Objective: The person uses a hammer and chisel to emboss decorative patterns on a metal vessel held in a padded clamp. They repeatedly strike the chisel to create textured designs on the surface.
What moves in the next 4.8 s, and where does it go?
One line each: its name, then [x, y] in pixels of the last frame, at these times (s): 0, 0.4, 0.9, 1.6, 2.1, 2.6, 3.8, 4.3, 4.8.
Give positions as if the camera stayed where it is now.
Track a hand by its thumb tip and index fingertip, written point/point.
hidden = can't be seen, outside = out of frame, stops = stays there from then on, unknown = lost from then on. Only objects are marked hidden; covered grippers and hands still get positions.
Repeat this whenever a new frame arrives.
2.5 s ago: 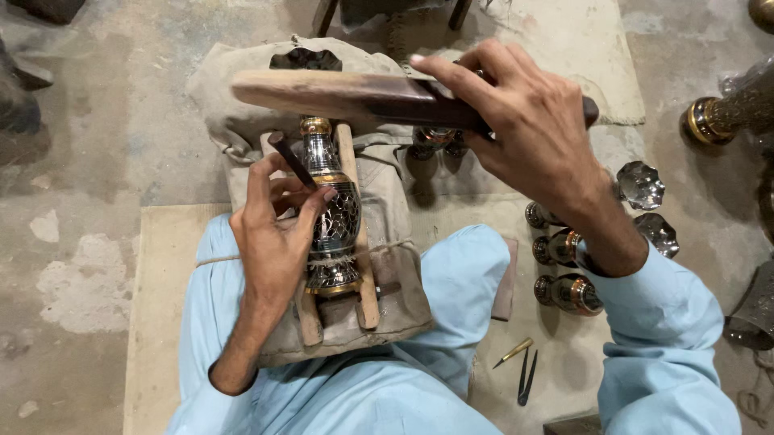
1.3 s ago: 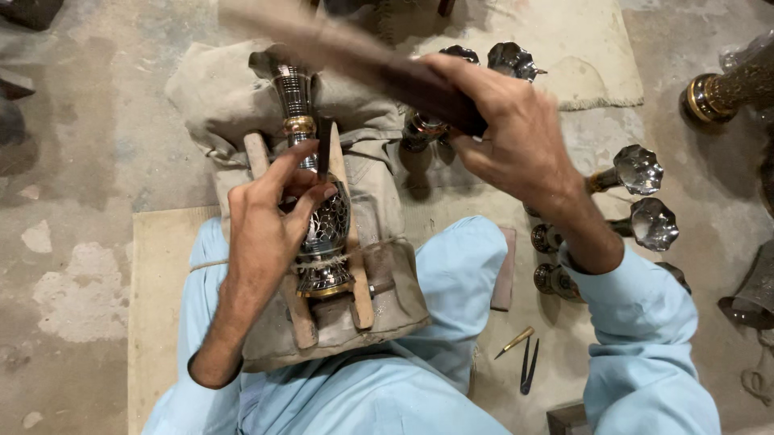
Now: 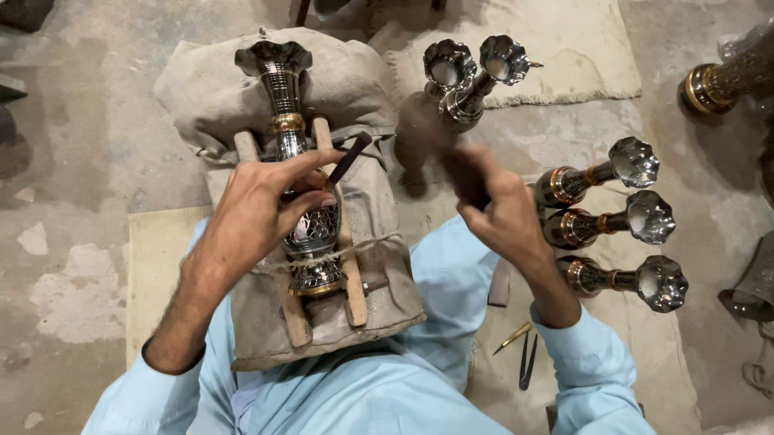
wooden mallet stick: [450, 160] [410, 209] [480, 152] [411, 159] [413, 70] [456, 140] [408, 169] [408, 80] [404, 79]
dark metal chisel: [348, 161] [366, 169] [367, 171] [306, 149] [318, 148] [353, 153] [289, 135] [292, 137] [316, 139]
left hand: [328, 198]/[340, 151] [339, 200]/[364, 157] [340, 200]/[360, 157] [320, 185]/[295, 137] [323, 188]/[308, 139] [338, 186]/[346, 140] [313, 174]/[286, 126] [312, 178]/[287, 130] [318, 183]/[309, 131]
right hand: [463, 200]/[459, 145] [431, 248]/[424, 196] [449, 217]/[464, 170] [463, 185]/[432, 137] [467, 133]/[435, 60] [477, 180]/[462, 117] [459, 198]/[426, 146] [473, 105]/[424, 51] [460, 130]/[430, 65]

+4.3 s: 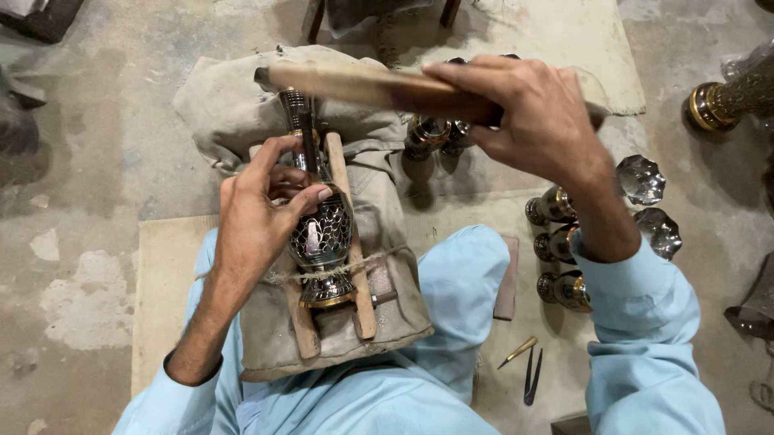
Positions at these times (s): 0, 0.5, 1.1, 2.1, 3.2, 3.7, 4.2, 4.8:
wooden mallet stick: [423, 97] [420, 95] [448, 173] [489, 173] [425, 109] [431, 108] [386, 60] [415, 64]
dark metal chisel: [310, 147] [332, 150] [360, 165] [381, 181] [330, 148] [322, 166] [287, 148] [291, 150]
left hand: [327, 188]/[305, 141] [333, 193]/[326, 142] [345, 202]/[359, 155] [348, 201]/[376, 172] [338, 194]/[324, 145] [336, 205]/[314, 164] [320, 185]/[284, 149] [320, 189]/[289, 155]
right hand: [486, 123]/[441, 70] [473, 146]/[446, 83] [482, 218]/[469, 163] [468, 219]/[487, 190] [481, 130]/[436, 85] [478, 126]/[416, 78] [439, 79]/[388, 22] unknown

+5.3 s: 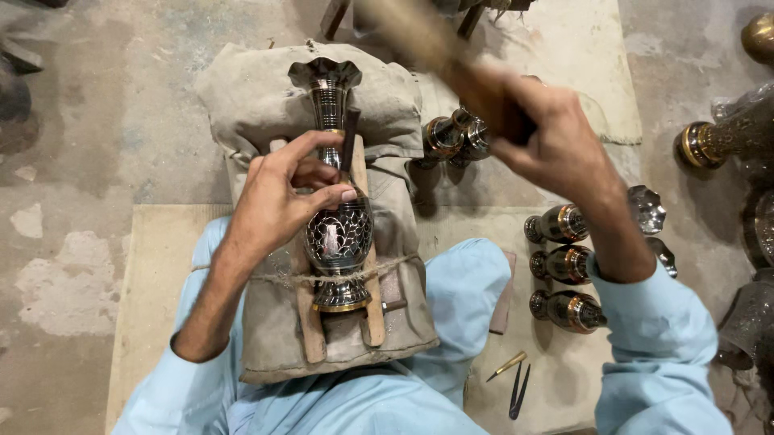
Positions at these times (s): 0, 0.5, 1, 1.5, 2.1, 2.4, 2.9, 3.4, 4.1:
wooden mallet stick: [466, 75] [478, 173] [500, 174] [502, 110] [458, 87] [465, 67] [454, 17] [475, 157] [469, 154]
dark metal chisel: [348, 143] [388, 173] [390, 181] [380, 163] [333, 142] [319, 143] [321, 138] [384, 166] [381, 171]
left hand: [352, 195]/[344, 143] [359, 204]/[387, 160] [360, 204]/[390, 167] [363, 196]/[374, 151] [345, 185]/[326, 139] [340, 183]/[315, 139] [341, 181]/[314, 135] [363, 200]/[382, 151] [358, 196]/[380, 154]
right hand: [495, 132]/[474, 66] [494, 219]/[496, 172] [492, 210]/[507, 173] [497, 181]/[501, 124] [500, 97]/[455, 47] [504, 83]/[439, 29] [491, 59]/[444, 6] [519, 193]/[498, 139] [506, 176]/[506, 128]

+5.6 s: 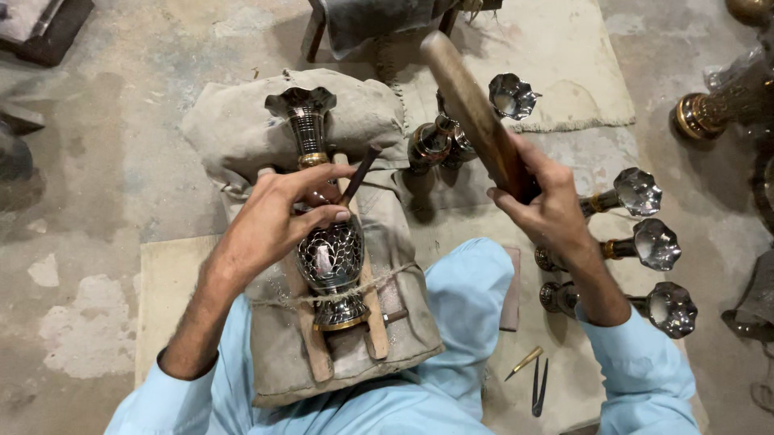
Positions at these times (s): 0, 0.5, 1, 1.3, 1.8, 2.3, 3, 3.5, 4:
wooden mallet stick: [481, 123] [449, 190] [435, 78] [457, 125] [499, 113] [482, 183] [442, 345] stops
dark metal chisel: [358, 178] [315, 168] [315, 168] [333, 171] [353, 179] [296, 164] [289, 292] [298, 305] [311, 302]
engraved metal vase: [323, 217] [323, 217] [323, 217] [323, 217] [323, 217] [323, 217] [323, 217] [337, 172] [670, 92]
thin twine rope: [356, 290] [356, 290] [356, 290] [356, 290] [356, 290] [356, 290] [342, 267] [344, 277] [358, 277]
left hand: [344, 217]/[351, 168] [334, 206]/[311, 162] [332, 208]/[306, 168] [338, 216]/[326, 170] [343, 218]/[346, 169] [308, 206]/[292, 164] [325, 283]/[305, 272] [332, 284]/[317, 280] [337, 286]/[325, 285]
right hand: [497, 195]/[488, 134] [481, 201]/[439, 159] [470, 120]/[436, 81] [479, 153]/[455, 95] [500, 185]/[492, 117] [499, 227]/[493, 180] [388, 140]/[375, 126] [334, 115]/[331, 82] outside/[661, 4]

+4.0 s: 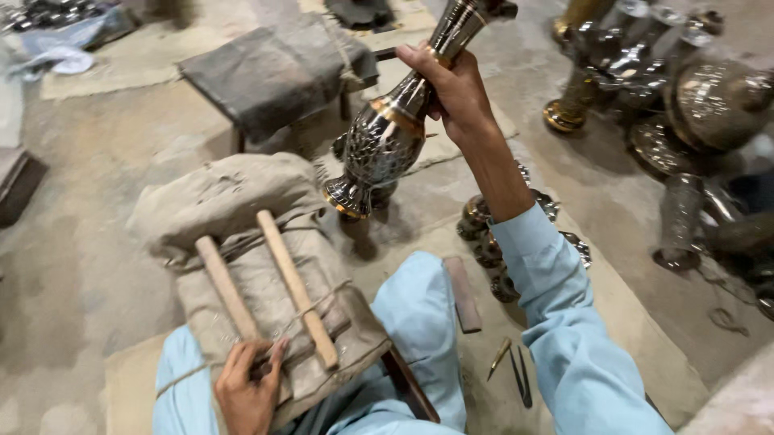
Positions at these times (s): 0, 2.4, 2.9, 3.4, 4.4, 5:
wooden mallet stick: [409, 384] [409, 384] [409, 384] [409, 384] [409, 384] [393, 382]
dark metal chisel: [258, 366] hidden [259, 342] [234, 350] [150, 336] [208, 267]
engraved metal vase: [399, 115] [412, 167] stops
smooth-bellied metal vase: [514, 280] [522, 269] [400, 189] [239, 242] [223, 264] [223, 264]
thin twine rope: [290, 326] hidden [294, 304] [260, 304] [262, 327] [268, 316]
right hand: [408, 55]/[420, 66] [512, 266]/[519, 266] [409, 210]/[409, 177] [211, 187]/[225, 193] [312, 348]/[276, 330] [400, 387]/[404, 355]

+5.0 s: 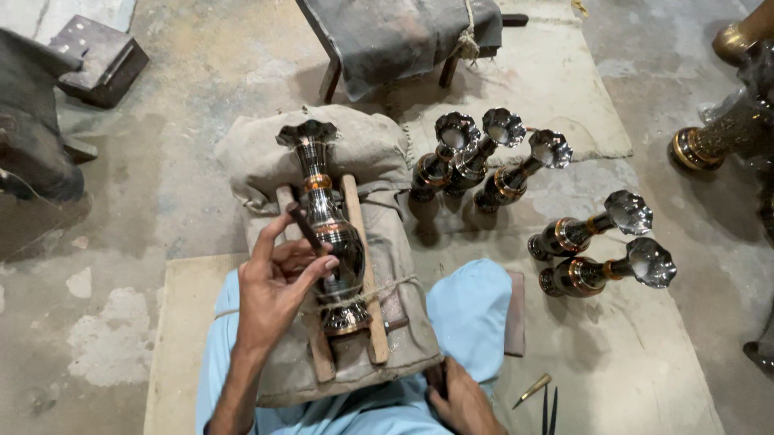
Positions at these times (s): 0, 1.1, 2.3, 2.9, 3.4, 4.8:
wooden mallet stick: [435, 381] [465, 207] [445, 228] [384, 216] [382, 207] [378, 211]
dark metal chisel: [307, 231] [373, 241] [367, 240] [336, 240] [321, 249] [310, 253]
left hand: [326, 261]/[297, 214] [353, 268]/[372, 228] [348, 268]/[359, 228] [332, 265]/[329, 228] [325, 268]/[313, 233] [329, 268]/[298, 246]
right hand: [436, 384]/[446, 354] [446, 263]/[462, 233] [454, 250]/[463, 218] [443, 237]/[432, 192] [446, 234]/[428, 184] [411, 203]/[374, 171]

